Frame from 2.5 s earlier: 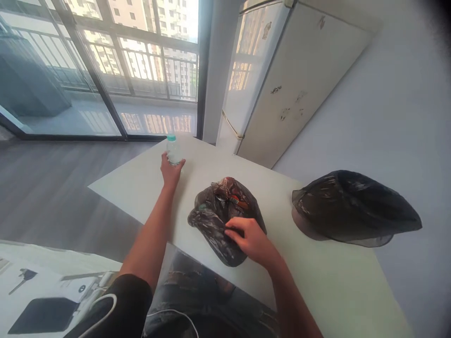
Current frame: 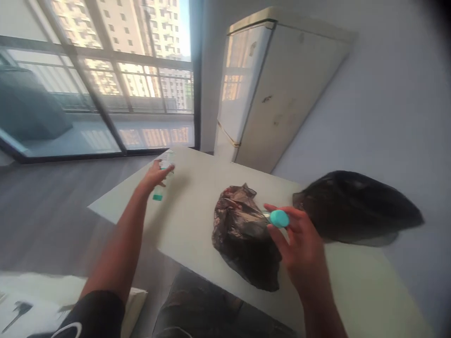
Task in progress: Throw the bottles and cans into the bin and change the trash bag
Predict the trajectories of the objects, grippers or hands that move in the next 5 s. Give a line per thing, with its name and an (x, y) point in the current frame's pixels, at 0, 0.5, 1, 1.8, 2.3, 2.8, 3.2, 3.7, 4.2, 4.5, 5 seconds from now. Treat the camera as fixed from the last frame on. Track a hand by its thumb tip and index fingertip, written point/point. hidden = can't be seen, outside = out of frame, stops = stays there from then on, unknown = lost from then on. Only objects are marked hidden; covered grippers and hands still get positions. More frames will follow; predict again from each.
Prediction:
clear plastic bottle with teal cap: (163, 173) hidden hidden (184, 159) stops
clear plastic bottle with teal cap: (270, 217) (284, 230) (300, 239) (344, 250) (200, 214) (154, 187) stops
orange soda can: hidden hidden hidden hidden hidden hidden (240, 212) (249, 215) (239, 234) (181, 215) (180, 210)
orange soda can: hidden hidden hidden hidden hidden hidden hidden (226, 199) (226, 199) (226, 199) (244, 205)
black plastic trash bag: (245, 238) (245, 238) (245, 238) (245, 238) (245, 238) (236, 239) (231, 240) (233, 237) (234, 243) (232, 240) (230, 228)
right hand: (271, 225)/(279, 214) (275, 233)/(282, 218) (304, 248)/(316, 233) (391, 287)/(430, 276) (278, 241)/(272, 225) unknown

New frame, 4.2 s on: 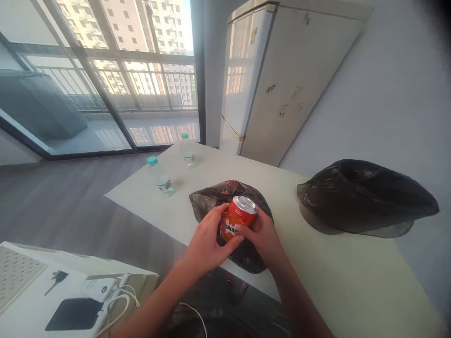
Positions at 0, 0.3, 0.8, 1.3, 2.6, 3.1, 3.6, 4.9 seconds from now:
orange soda can: (238, 218) (185, 201) (185, 198) (189, 198) stops
orange soda can: (230, 187) (230, 187) (246, 193) (266, 200) (217, 167) stops
black plastic trash bag: (233, 225) (233, 226) (232, 215) (247, 230) (249, 219) (236, 230) (255, 224) (340, 232)
left hand: (238, 232)/(231, 205) (195, 211)/(182, 197) (194, 205)/(179, 193) (234, 224)/(240, 215) (235, 227)/(235, 223) (207, 211)/(205, 208) (231, 231)/(232, 218) outside
right hand: (233, 224)/(236, 208) (234, 214)/(232, 212) (239, 199)/(225, 191) (264, 202)/(260, 195) unknown

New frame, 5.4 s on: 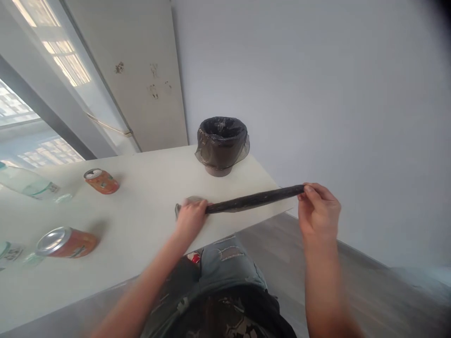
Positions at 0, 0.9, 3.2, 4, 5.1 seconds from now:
black plastic trash bag: (243, 202) (216, 203) (209, 194) stops
left hand: (203, 210)/(207, 211) (269, 214)/(262, 196) (212, 187)/(211, 183) (194, 180)/(200, 176) (205, 193)/(200, 181)
right hand: (301, 188)/(304, 187) (269, 197)/(266, 196) (242, 180)/(236, 178) (211, 195)/(206, 181) (213, 194)/(208, 182)

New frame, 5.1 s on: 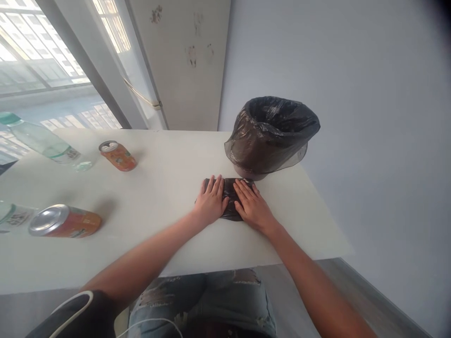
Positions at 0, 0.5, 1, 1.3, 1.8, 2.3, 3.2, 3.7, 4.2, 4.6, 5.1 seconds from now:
black plastic trash bag: (230, 199) (226, 199) (225, 199) (228, 198) (234, 203) (218, 212) (209, 232) (208, 226) (192, 235) (178, 246) (186, 224)
left hand: (227, 197)/(223, 179) (239, 207)/(235, 186) (238, 207)/(234, 186) (237, 207)/(235, 186) (233, 194)/(233, 181) (225, 240)/(226, 236) (188, 225)/(187, 218) (212, 226)/(204, 207) (182, 238)/(179, 217) (166, 245)/(166, 234) (183, 233)/(177, 226)
right hand: (237, 201)/(234, 184) (240, 196)/(235, 179) (238, 197)/(234, 181) (252, 188)/(244, 186) (252, 186)/(249, 183) (235, 223)/(230, 208) (218, 211)/(220, 211) (213, 220)/(202, 208) (205, 224)/(199, 208) (204, 232)/(202, 217) (199, 225)/(186, 217)

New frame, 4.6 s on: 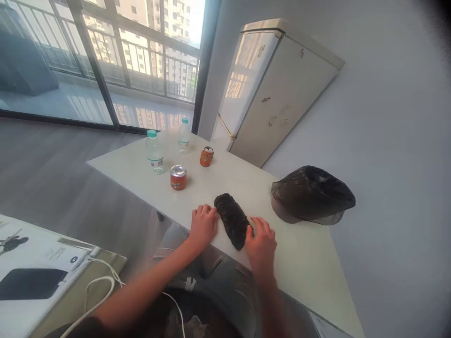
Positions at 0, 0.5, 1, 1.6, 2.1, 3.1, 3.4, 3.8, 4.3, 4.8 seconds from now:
black plastic trash bag: (232, 221) (233, 216) (234, 203) (232, 210) (234, 212) (219, 207) (216, 206) (293, 241) (309, 260) (309, 260)
small bin with black liner: (311, 195) (311, 195) (311, 195) (311, 195) (311, 195) (311, 195) (311, 195) (311, 195) (311, 195) (293, 189)
left hand: (219, 218)/(219, 213) (226, 220)/(224, 213) (225, 204)/(232, 205) (228, 207)/(231, 203) (228, 210)/(232, 210) (216, 208)/(224, 207) (214, 202)/(218, 199) (216, 205)/(217, 205) (186, 200)/(187, 196) (180, 186)/(164, 171)
right hand: (249, 223)/(247, 215) (238, 221)/(233, 211) (246, 212)/(235, 211) (241, 211)/(237, 210) (239, 212)/(234, 209) (218, 211)/(220, 197) (220, 212)/(218, 199) (296, 247)/(292, 233) (319, 216)/(337, 205) (289, 184)/(297, 184)

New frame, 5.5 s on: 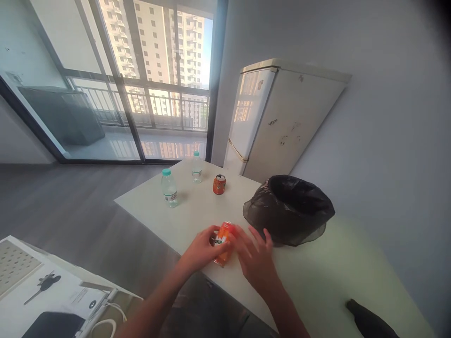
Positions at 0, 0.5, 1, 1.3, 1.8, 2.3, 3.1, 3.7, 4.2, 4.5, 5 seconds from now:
clear plastic bottle with teal cap: (197, 167) (197, 167) (197, 167) (197, 167) (197, 167) (197, 167) (247, 142) (263, 176) (273, 197) stops
clear plastic bottle with teal cap: (169, 190) (168, 187) (232, 167) (297, 146) (310, 205) (297, 202) stops
orange soda can: (223, 243) (209, 214) (206, 210) (206, 210) (206, 210) (206, 210) (206, 210) (206, 210) (208, 205) (277, 182) (288, 203)
left hand: (226, 240)/(223, 232) (178, 198)/(153, 186) unknown
right hand: (246, 250)/(230, 239) (203, 224)/(212, 216) (222, 241)/(226, 223) (228, 239)/(228, 224) (230, 241)/(228, 231) stops

